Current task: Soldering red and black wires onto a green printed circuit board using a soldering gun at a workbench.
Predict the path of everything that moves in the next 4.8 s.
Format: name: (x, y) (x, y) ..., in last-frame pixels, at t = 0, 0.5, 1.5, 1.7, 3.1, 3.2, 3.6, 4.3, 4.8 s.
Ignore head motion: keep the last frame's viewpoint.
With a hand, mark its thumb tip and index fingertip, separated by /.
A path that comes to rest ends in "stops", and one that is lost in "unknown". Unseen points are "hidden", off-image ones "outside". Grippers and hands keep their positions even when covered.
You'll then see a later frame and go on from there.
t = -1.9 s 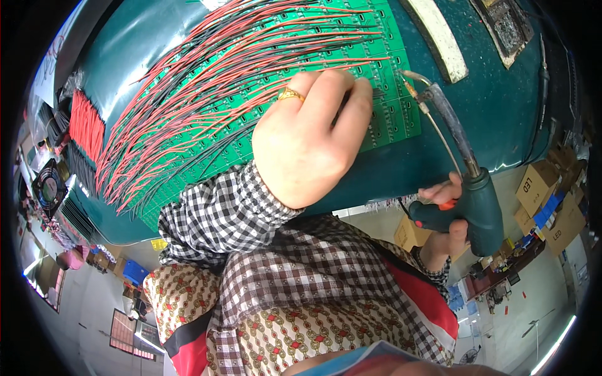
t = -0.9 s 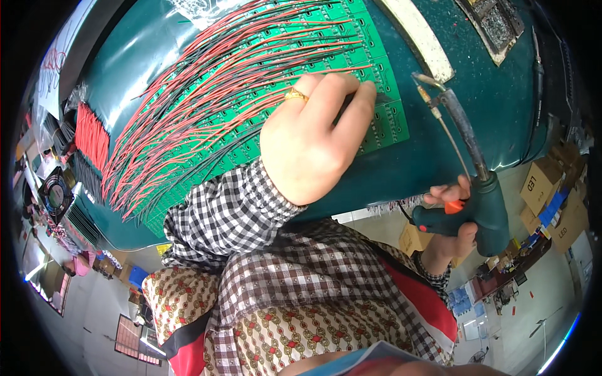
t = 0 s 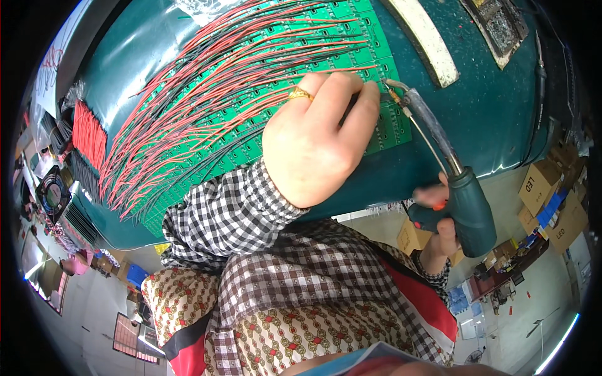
teal soldering gun: (463, 185) (473, 188) (509, 167) (513, 160) (534, 157) (537, 152) (539, 149) (532, 143) (529, 142)
left hand: (347, 106)/(375, 88) (350, 108)/(376, 90) (276, 112)/(285, 95) (300, 123)/(287, 78) (113, 189)/(101, 178) (108, 168)/(97, 157) (135, 147)/(118, 128) (266, 113)/(265, 68) (396, 75)/(425, 38)
right hand: (442, 229)/(441, 171) (456, 245)/(453, 172) (511, 197)/(493, 142) (516, 185)/(498, 133) (541, 176)/(534, 133) (543, 173)/(535, 130) (544, 165)/(534, 127) (539, 162)/(526, 123) (535, 169)/(516, 123)

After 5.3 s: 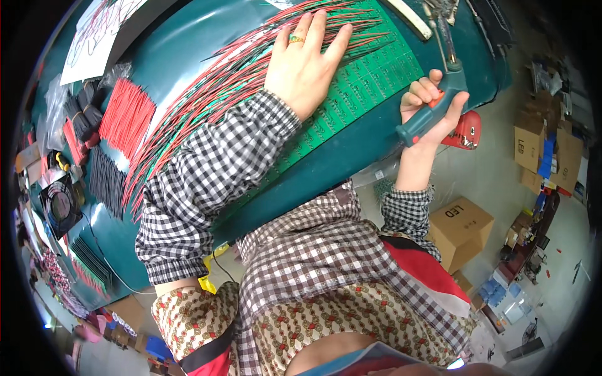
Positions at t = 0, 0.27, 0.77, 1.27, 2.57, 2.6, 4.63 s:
teal soldering gun: (452, 83) (472, 92) (473, 82) (462, 82) (473, 86) (472, 84) (464, 87)
left hand: (335, 58)/(347, 24) (265, 128)/(249, 66) (284, 112)/(272, 66) (293, 85)/(300, 48) (259, 152)/(257, 111) (251, 156)/(247, 119) (140, 123)/(153, 96)
right hand: (471, 101)/(435, 72) (488, 111)/(459, 80) (489, 97)/(460, 72) (479, 95)/(450, 73) (485, 91)/(462, 71) (484, 90)/(461, 70) (481, 103)/(448, 77)

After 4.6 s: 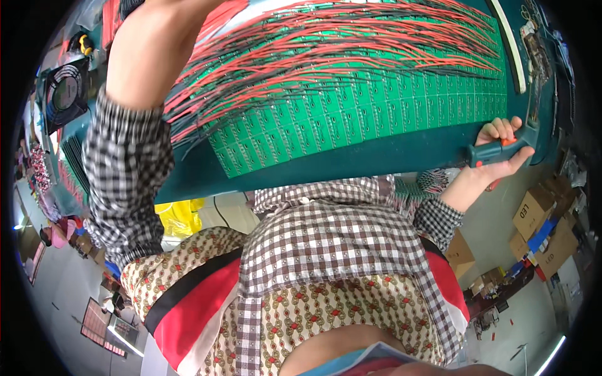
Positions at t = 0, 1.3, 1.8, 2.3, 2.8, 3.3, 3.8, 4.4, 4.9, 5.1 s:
teal soldering gun: (526, 137) (460, 105) (408, 145) (412, 143) (422, 140) (395, 153) (383, 152) stops
small bunch of red wires: hidden (235, 119) (237, 130) (247, 141) (239, 122) (231, 127) (236, 120) stops
left hand: (204, 9)/outside (237, 128)/(248, 106) (243, 132)/(252, 114) (255, 144)/(266, 123) (262, 127)/(269, 106) (234, 128)/(245, 112) (239, 122)/(250, 106) stops
right hand: (533, 159)/(516, 121) (478, 144)/(430, 101) (400, 189)/(385, 142) (405, 187)/(387, 140) (418, 178)/(395, 137) (391, 193)/(380, 142) (378, 200)/(368, 155) (371, 202)/(368, 161) (368, 193)/(365, 155) (370, 195)/(366, 142)

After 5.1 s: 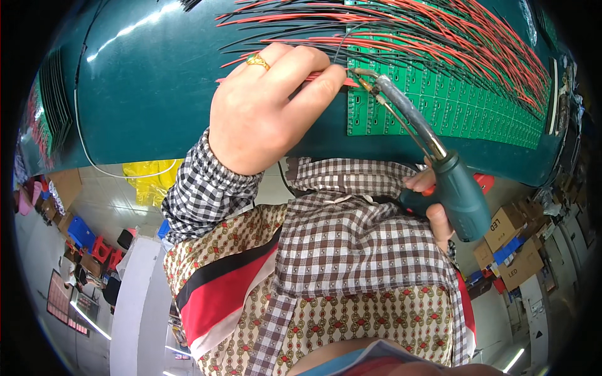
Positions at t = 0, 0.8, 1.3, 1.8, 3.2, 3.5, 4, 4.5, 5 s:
teal soldering gun: (448, 169) (458, 174) (467, 178) (459, 179) (456, 176) (460, 177) (467, 177) (457, 179) (454, 176)
left hand: (307, 82)/(337, 68) (303, 81)/(334, 68) (307, 95)/(344, 71) (304, 86)/(336, 72) (322, 90)/(335, 71) (306, 83)/(340, 67) (314, 85)/(352, 69) (326, 89)/(345, 70) (320, 83)/(353, 68)
right hand: (430, 215)/(429, 153) (435, 220)/(434, 172) (454, 218)/(452, 153) (438, 224)/(435, 168) (433, 223)/(433, 175) (435, 226)/(431, 173) (452, 221)/(441, 159) (434, 225)/(434, 178) (429, 221)/(433, 174)

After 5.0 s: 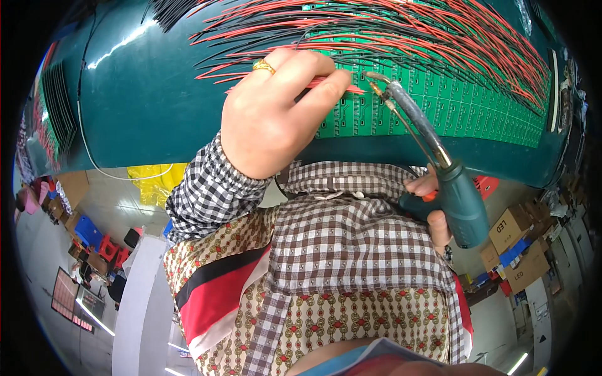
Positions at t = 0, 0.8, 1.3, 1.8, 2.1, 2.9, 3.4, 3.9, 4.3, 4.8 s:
teal soldering gun: (451, 178) (454, 178) (468, 179) (459, 182) (453, 182) (447, 175) (452, 178) (464, 179) (462, 179) (459, 182)
left hand: (316, 89)/(345, 74) (315, 90)/(345, 73) (318, 98)/(351, 73) (323, 101)/(344, 69) (325, 100)/(344, 69) (321, 86)/(354, 69) (322, 86)/(353, 68) (330, 99)/(351, 73) (323, 87)/(363, 69) (326, 86)/(362, 66)
right hand: (427, 223)/(431, 177) (436, 223)/(432, 177) (452, 219)/(448, 157) (438, 222)/(442, 165) (425, 221)/(430, 177) (423, 216)/(428, 178) (429, 219)/(431, 179) (446, 217)/(443, 159) (445, 218)/(445, 159) (438, 223)/(435, 168)

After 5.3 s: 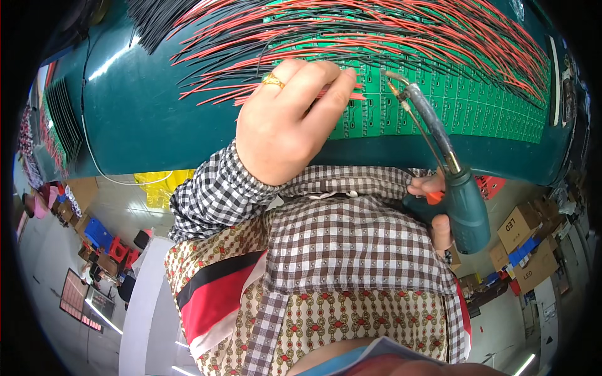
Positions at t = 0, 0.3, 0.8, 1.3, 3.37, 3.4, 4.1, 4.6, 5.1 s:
left hand: (322, 89)/(353, 72) (322, 89)/(353, 71) (323, 93)/(355, 72) (324, 91)/(354, 71) (329, 85)/(361, 69) (329, 85)/(361, 69) (337, 100)/(358, 71) (337, 100)/(358, 70) (329, 88)/(361, 72)
right hand: (435, 224)/(433, 180) (428, 222)/(431, 184) (425, 218)/(428, 184) (430, 221)/(427, 185) (445, 229)/(444, 167) (444, 228)/(443, 167) (435, 222)/(425, 190) (430, 222)/(434, 187) (446, 229)/(441, 169)

